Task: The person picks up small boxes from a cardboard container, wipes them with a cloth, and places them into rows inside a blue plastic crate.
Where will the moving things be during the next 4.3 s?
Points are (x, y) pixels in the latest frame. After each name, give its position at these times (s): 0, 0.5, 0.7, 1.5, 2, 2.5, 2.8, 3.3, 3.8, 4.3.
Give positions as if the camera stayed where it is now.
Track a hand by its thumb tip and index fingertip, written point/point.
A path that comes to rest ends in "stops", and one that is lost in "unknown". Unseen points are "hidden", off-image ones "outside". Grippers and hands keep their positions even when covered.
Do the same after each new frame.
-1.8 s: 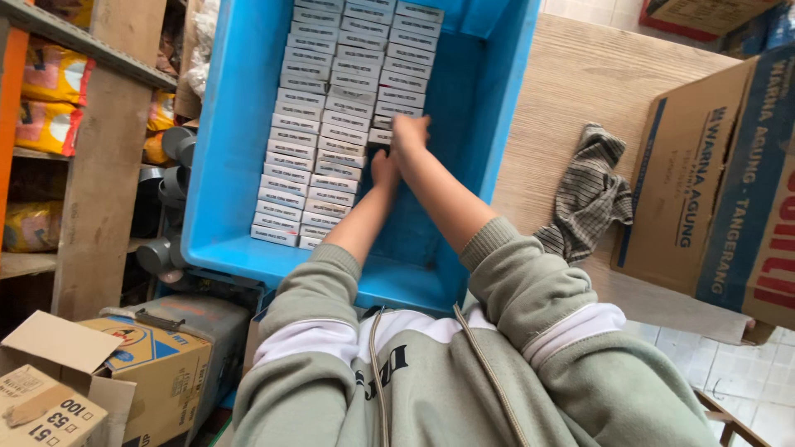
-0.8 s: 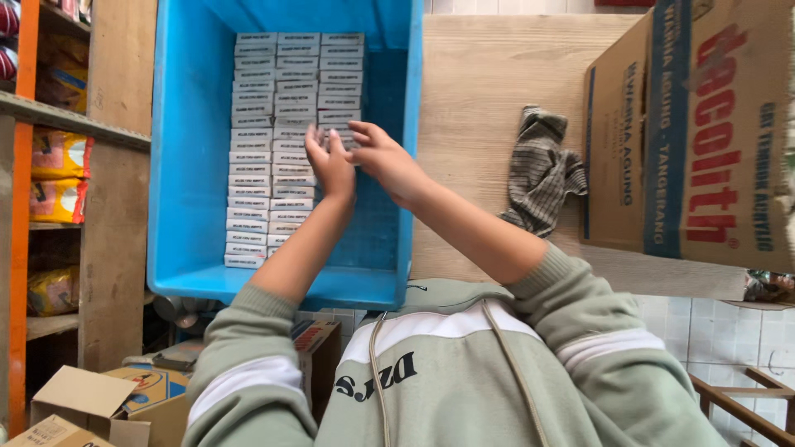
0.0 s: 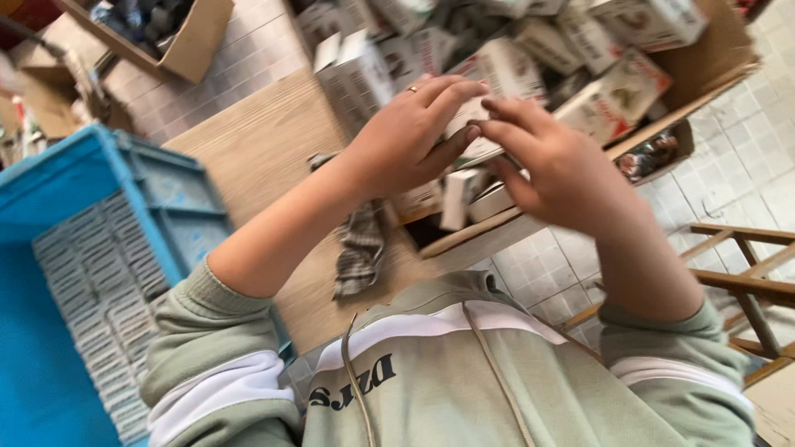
checkered cloth: (356, 242) (356, 242) (356, 242) (356, 242) (351, 208) (348, 204) (343, 200) (341, 202) stops
small white cable clip box: (470, 130) (468, 131) (474, 132) (327, 282) (314, 295) (315, 277) (315, 277) (315, 272) (313, 274) hidden
left hand: (478, 134)/(484, 95) (481, 187)/(452, 82) (485, 183)/(454, 88) (361, 335)/(293, 246) (333, 317)/(294, 280) (337, 299)/(294, 259) stops
right hand: (495, 163)/(476, 131) (493, 177)/(453, 85) (501, 172)/(459, 88) (374, 305)/(326, 267) (354, 311)/(325, 301) (330, 307)/(309, 275) (325, 316)/(307, 277) (334, 315)/(308, 287) (328, 318)/(297, 293) (308, 309)/(282, 279)

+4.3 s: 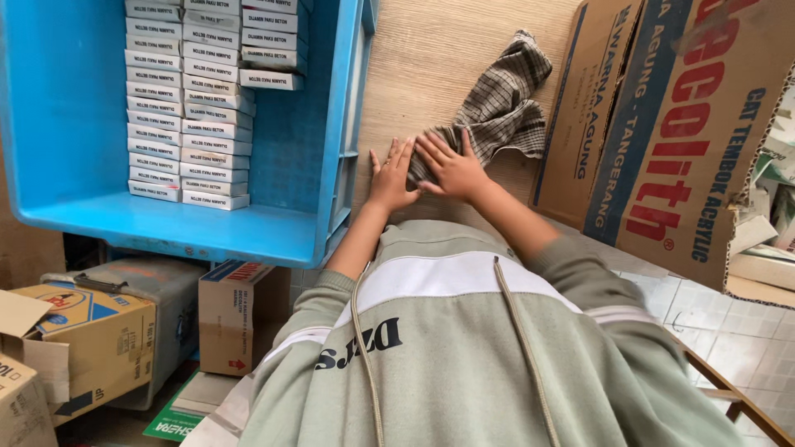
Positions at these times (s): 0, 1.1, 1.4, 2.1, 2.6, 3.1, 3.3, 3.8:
small white cable clip box: hidden hidden (420, 165) (433, 166) (451, 163) (450, 163) (453, 155) (453, 154)
left hand: (430, 196)/(421, 129) (429, 193)/(420, 131) (427, 197)/(420, 130) (431, 203)/(428, 134) (452, 204)/(468, 132) (458, 198)/(474, 127) stops
right hand: (408, 188)/(401, 140) (406, 190)/(403, 140) (407, 199)/(399, 154) (443, 163)/(431, 141) (439, 199)/(428, 178) (448, 173)/(440, 144) (442, 193)/(432, 163) (442, 201)/(436, 166)

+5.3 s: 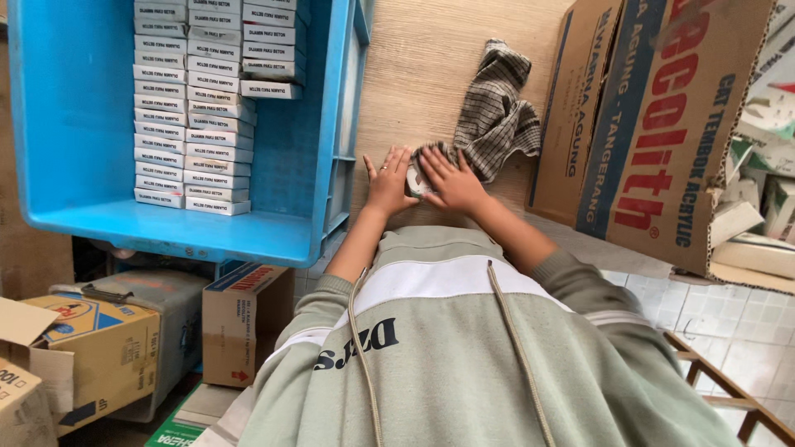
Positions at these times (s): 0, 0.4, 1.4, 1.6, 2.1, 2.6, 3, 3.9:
checkered cloth: (494, 112) (491, 110) (488, 113) (487, 114) (497, 110) (486, 114) (485, 118) (489, 132)
left hand: (423, 206)/(418, 141) (421, 204)/(413, 139) (424, 203)/(402, 133) (425, 202)/(405, 133) (437, 210)/(424, 136) (433, 212)/(425, 138) (428, 206)/(424, 136) (416, 216)/(408, 151)
right hand: (408, 197)/(406, 151) (404, 208)/(395, 162) (387, 205)/(380, 162) (419, 217)/(397, 188) (460, 173)/(441, 159) (419, 232)/(393, 190) (414, 224)/(389, 188) (423, 208)/(409, 190)

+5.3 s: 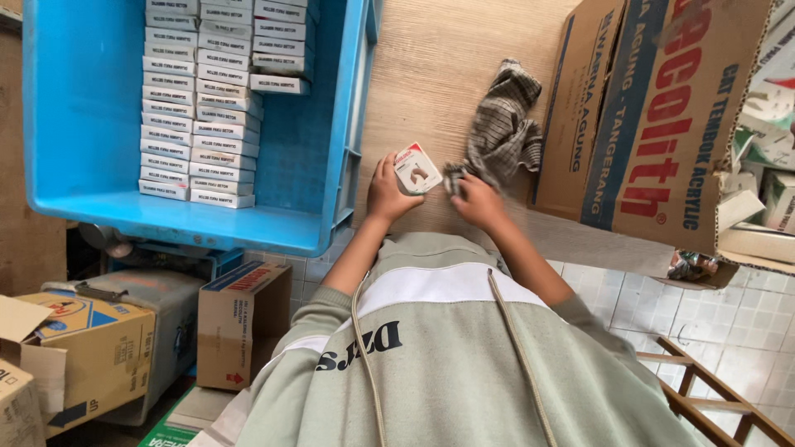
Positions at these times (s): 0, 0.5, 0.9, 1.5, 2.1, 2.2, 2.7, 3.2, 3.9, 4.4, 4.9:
checkered cloth: (502, 127) (481, 128) stops
small white cable clip box: (416, 169) (429, 139) (260, 101) (278, 97) (277, 92) (274, 90) (275, 95) stops
left hand: (430, 200)/(401, 144) (433, 219)/(371, 134) (239, 92)/(252, 98) (285, 87)/(282, 111) (281, 81)/(264, 76) (278, 76)/(261, 74) (276, 86)/(273, 95) (308, 96)/(297, 97) (759, 187)/outside (752, 182)/outside (748, 164)/outside
right hand: (443, 201)/(451, 178) (431, 183)/(436, 134) (270, 110)/(254, 90) (273, 90)/(291, 77) (270, 85)/(285, 74) (267, 85)/(282, 74) (243, 58)/(288, 38) (312, 123)/(307, 81) outside outside (788, 208)/outside

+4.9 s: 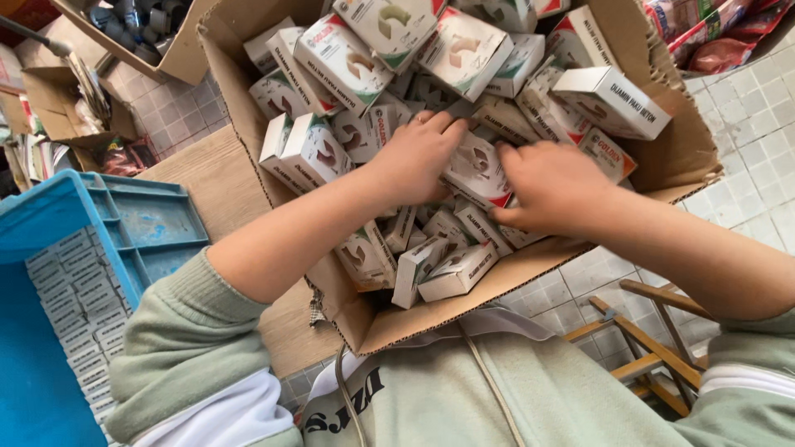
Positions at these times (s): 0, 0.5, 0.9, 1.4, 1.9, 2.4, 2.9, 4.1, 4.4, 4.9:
checkered cloth: (318, 310) (318, 310) (318, 310) (318, 310) (281, 259) stops
small white cable clip box: (477, 169) (354, 247) (206, 358) (280, 320) (291, 308) (285, 304) (285, 305) (273, 307) stops
left hand: (447, 201)/(462, 130) (352, 299)/(309, 198) (262, 357)/(201, 346) (317, 350)/(290, 333) (303, 335)/(288, 281) (307, 327)/(281, 276) (309, 326)/(279, 277) (307, 328)/(268, 279) stops
right hand: (493, 218)/(506, 161) (408, 277)/(405, 195) (237, 370)/(192, 357) (281, 310)/(265, 297) (313, 284)/(295, 275) (296, 334)/(271, 312) (303, 336)/(274, 304) (299, 355)/(273, 334) (288, 341)/(264, 313) (301, 349)/(274, 331)

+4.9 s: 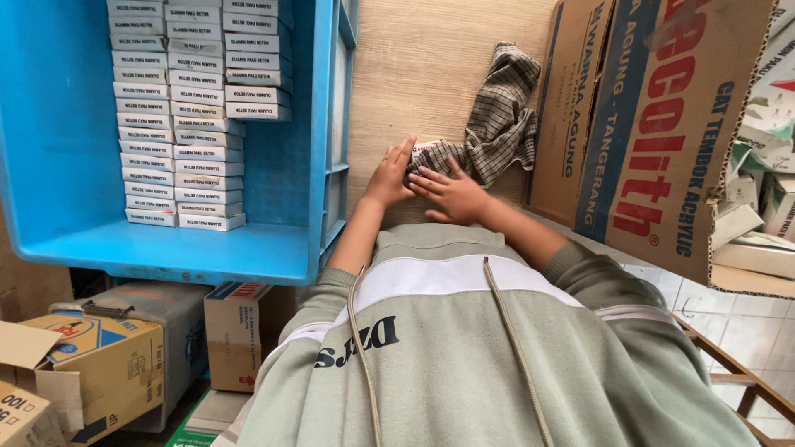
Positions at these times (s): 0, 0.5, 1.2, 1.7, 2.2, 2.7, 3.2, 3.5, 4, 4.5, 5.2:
right hand: (413, 217)/(395, 185) (408, 203)/(397, 162) (414, 217)/(398, 177) (404, 201)/(401, 152) (405, 221)/(395, 174) (417, 219)/(414, 172) (421, 210)/(425, 159) (415, 220)/(421, 166) (417, 217)/(423, 164) (408, 197)/(408, 145) (413, 199)/(411, 166)

